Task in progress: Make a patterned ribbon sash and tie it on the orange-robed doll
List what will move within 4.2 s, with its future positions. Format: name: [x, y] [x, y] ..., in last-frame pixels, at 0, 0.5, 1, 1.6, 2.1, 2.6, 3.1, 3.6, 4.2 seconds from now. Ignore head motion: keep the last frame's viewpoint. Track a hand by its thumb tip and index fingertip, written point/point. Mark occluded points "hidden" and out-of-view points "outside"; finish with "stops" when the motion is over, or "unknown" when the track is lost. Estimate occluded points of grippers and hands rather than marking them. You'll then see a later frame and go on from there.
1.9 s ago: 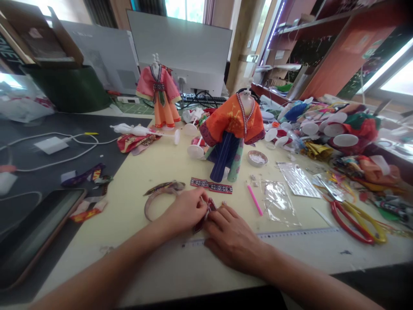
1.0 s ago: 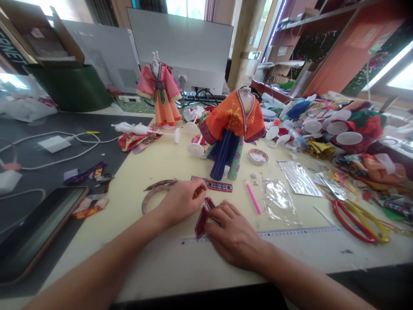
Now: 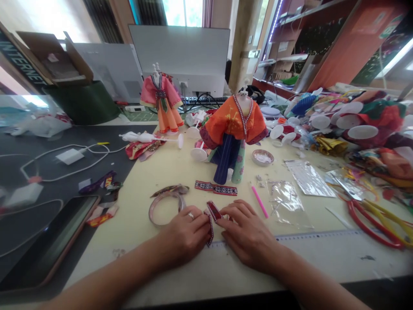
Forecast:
red pointed ribbon strip: [215, 213] [214, 214] [235, 200] [242, 209] [242, 209] [242, 209] [242, 209] [241, 209] [232, 219]
yellow patterned pointed ribbon strip: hidden [228, 237] [228, 237] [229, 224] [221, 228] stops
left hand: [207, 231]/[212, 229] [207, 230]/[208, 230] [208, 230]/[207, 232] [209, 234]/[211, 231] [209, 237]/[216, 230] stops
right hand: [226, 229]/[217, 226] [221, 217]/[221, 219] [240, 198]/[240, 206] [234, 235]/[227, 228] [228, 246]/[218, 239] [229, 246]/[217, 240] [229, 246]/[217, 239] [245, 235]/[232, 228] [242, 230]/[233, 224]

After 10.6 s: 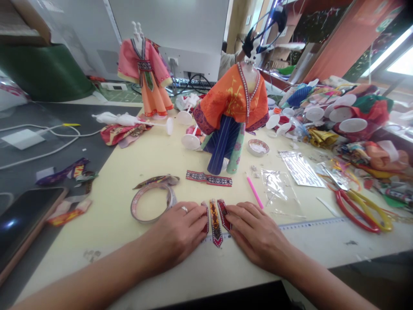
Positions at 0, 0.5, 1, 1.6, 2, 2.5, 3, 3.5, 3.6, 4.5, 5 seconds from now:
left hand: [204, 231]/[211, 219] [205, 231]/[212, 219] [204, 232]/[213, 221] [205, 231]/[212, 222] [205, 232]/[212, 222] [205, 232]/[212, 222] [205, 231]/[212, 222] [151, 179]/[156, 175] [151, 182]/[153, 182] [179, 180]/[177, 183] [200, 180]/[200, 181]
right hand: [234, 229]/[224, 219] [234, 228]/[224, 218] [234, 228]/[225, 219] [234, 228]/[224, 219] [234, 229]/[224, 219] [234, 228]/[224, 219] [234, 229]/[225, 218] [240, 226]/[230, 215] [240, 226]/[230, 216] [240, 226]/[230, 217] [246, 226]/[235, 218]

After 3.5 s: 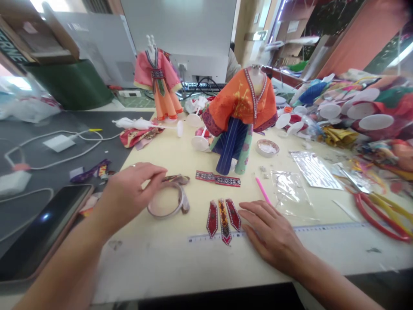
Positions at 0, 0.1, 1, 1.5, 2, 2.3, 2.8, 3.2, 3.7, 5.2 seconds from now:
dark patterned ribbon band: [218, 179] [218, 179] [218, 179] [215, 180] [235, 193] [233, 194] [225, 197] stops
left hand: [165, 177]/[169, 174] [164, 181]/[166, 181] [189, 179]/[188, 182] [208, 179]/[209, 181] [229, 197]/[227, 192] [236, 198]/[233, 186] [218, 193]/[211, 203] [215, 196]/[209, 205] [214, 197]/[205, 200] [220, 200]/[223, 188]
right hand: [248, 225]/[238, 214] [249, 225]/[239, 215] [248, 225]/[238, 216] [254, 225]/[243, 216] [240, 200]/[232, 194] [241, 197]/[242, 201] [232, 193]/[245, 203] [231, 195]/[246, 204] [230, 195]/[242, 201] [238, 198]/[237, 200]

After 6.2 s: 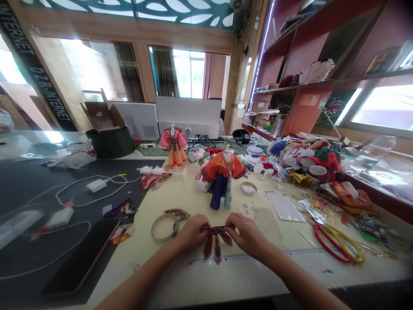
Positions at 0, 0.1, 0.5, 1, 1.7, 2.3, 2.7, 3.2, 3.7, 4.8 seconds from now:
dark patterned ribbon band: [217, 229] [219, 229] [221, 217] [227, 180] [226, 175] [227, 180] [229, 175] [227, 173] [229, 174] [226, 173]
red pointed ribbon strip: [208, 246] [208, 246] [210, 227] [216, 191] [219, 183] [220, 188] [221, 183] stops
red pointed ribbon strip: [226, 239] [226, 238] [226, 225] [232, 188] [233, 181] [232, 188] [233, 182] stops
yellow patterned pointed ribbon strip: [217, 247] [217, 246] [218, 228] [224, 191] [225, 184] [225, 191] [226, 184] stops
left hand: [210, 230]/[211, 233] [209, 231]/[211, 234] [209, 219]/[209, 224] [214, 181]/[214, 182] [216, 175]/[217, 175] [215, 181]/[216, 181] [216, 176]/[216, 176] [216, 172]/[215, 172] [220, 174]/[219, 174] [218, 171]/[217, 172]
right hand: [228, 227]/[227, 232] [230, 224]/[230, 230] [234, 213]/[236, 218] [242, 177]/[240, 179] [239, 168]/[238, 171] [240, 179]/[238, 179] [241, 171]/[241, 173] [240, 168]/[240, 170] [243, 170]/[243, 173] [238, 167]/[237, 169]

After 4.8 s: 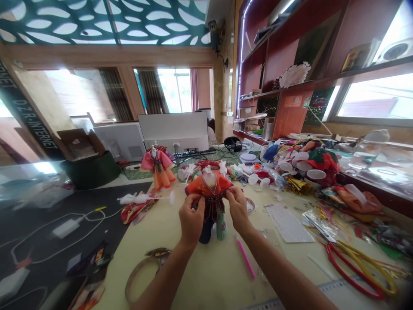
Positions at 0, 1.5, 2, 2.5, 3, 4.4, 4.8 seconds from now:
dark patterned ribbon band: [214, 197] [210, 203] [208, 211] [203, 214] [200, 216] [205, 227] [203, 213]
red pointed ribbon strip: [208, 208] [205, 213] [203, 222] [197, 227] [193, 228] [197, 242] [196, 229]
red pointed ribbon strip: [221, 206] [217, 211] [215, 219] [210, 224] [208, 226] [211, 239] [212, 227]
yellow patterned pointed ribbon strip: [214, 209] [210, 214] [208, 223] [203, 228] [200, 229] [204, 242] [202, 232]
orange-robed doll: [211, 199] [209, 202] [207, 211] [202, 214] [200, 216] stops
left hand: [203, 197]/[203, 197] [203, 196]/[202, 196] [199, 203]/[198, 200] [193, 206]/[193, 205] [189, 207]/[190, 206] [190, 230]/[193, 230] [190, 213]/[189, 189]
right hand: [227, 189]/[226, 190] [217, 192]/[218, 192] [213, 200]/[212, 198] [208, 204]/[208, 201] [208, 205]/[209, 206] [215, 227]/[215, 221] [213, 209]/[209, 190]

